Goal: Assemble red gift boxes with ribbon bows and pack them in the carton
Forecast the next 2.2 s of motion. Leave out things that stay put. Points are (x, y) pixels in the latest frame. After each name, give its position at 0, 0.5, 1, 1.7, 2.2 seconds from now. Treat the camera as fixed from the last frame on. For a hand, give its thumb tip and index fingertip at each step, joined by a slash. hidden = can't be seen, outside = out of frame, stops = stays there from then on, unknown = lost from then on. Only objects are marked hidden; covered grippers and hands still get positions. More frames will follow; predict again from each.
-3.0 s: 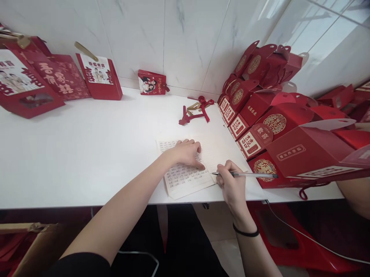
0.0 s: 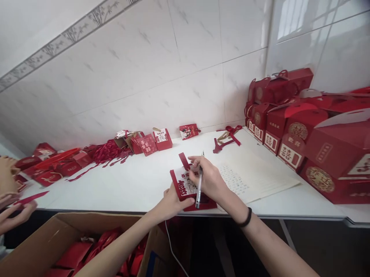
red window gift box with red loop handle: (190, 189) (175, 185) (172, 175) (175, 172) (177, 166)
left hand: (191, 195)/(189, 181) (185, 162)/(179, 161) (184, 168)/(188, 161) stops
right hand: (193, 170)/(193, 169) (192, 171)/(193, 174) (192, 170)/(195, 175) (193, 171)/(200, 173) (193, 170)/(202, 173)

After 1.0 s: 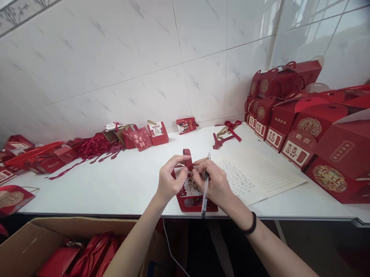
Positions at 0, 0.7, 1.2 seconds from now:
clear pen with black ends: (206, 187) (209, 186) (214, 186)
red window gift box with red loop handle: (193, 193) (198, 188) (197, 177)
right hand: (196, 170)/(200, 176) (197, 171)/(207, 174) (197, 170)/(208, 173)

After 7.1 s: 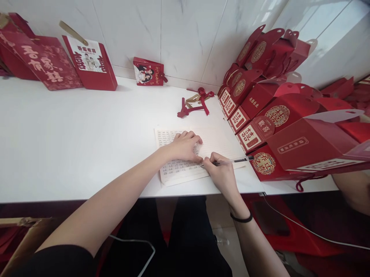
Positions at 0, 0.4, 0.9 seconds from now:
clear pen with black ends: (231, 161) (232, 161) (315, 187)
left hand: (204, 161)/(202, 145) (203, 161)/(201, 144) (201, 138)/(199, 137)
right hand: (207, 159)/(216, 168) (209, 159)/(219, 168) (275, 156)/(275, 173)

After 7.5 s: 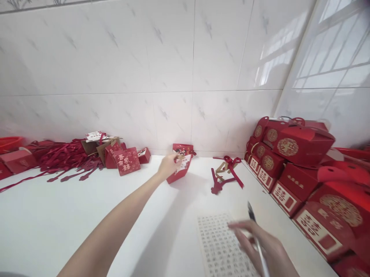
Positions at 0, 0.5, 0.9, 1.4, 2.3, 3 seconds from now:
clear pen with black ends: hidden (263, 178) (280, 169) (310, 189) (324, 212) (331, 219)
red window gift box with gold loop handle: (180, 168) (227, 178) (253, 206) (281, 242) (281, 249) (273, 244)
left hand: (179, 160)/(180, 160) (250, 186)/(248, 173) (244, 168)/(239, 163) (258, 190)/(281, 183) (260, 191)/(284, 179) (254, 189)/(269, 174)

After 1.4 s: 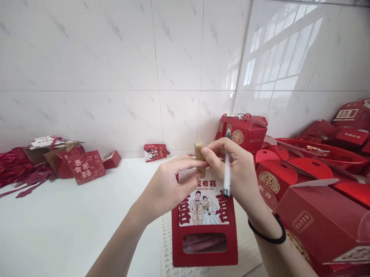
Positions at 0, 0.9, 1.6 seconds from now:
clear pen with black ends: (227, 165) (228, 180) (230, 184)
red window gift box with gold loop handle: (204, 215) (195, 220) (190, 218)
left hand: (194, 174)/(211, 164) (187, 172)/(203, 157) (184, 172)/(195, 156)
right hand: (203, 151)/(206, 156) (200, 169)/(212, 179) (200, 168)/(218, 174)

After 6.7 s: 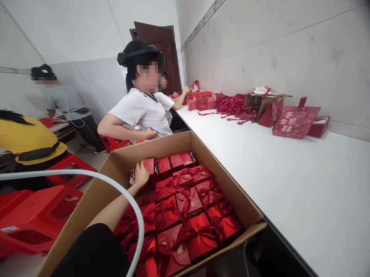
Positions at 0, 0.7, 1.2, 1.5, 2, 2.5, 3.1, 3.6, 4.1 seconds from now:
left hand: (149, 169)/(145, 162) (150, 166)/(145, 163) (166, 160)/(164, 163) unknown

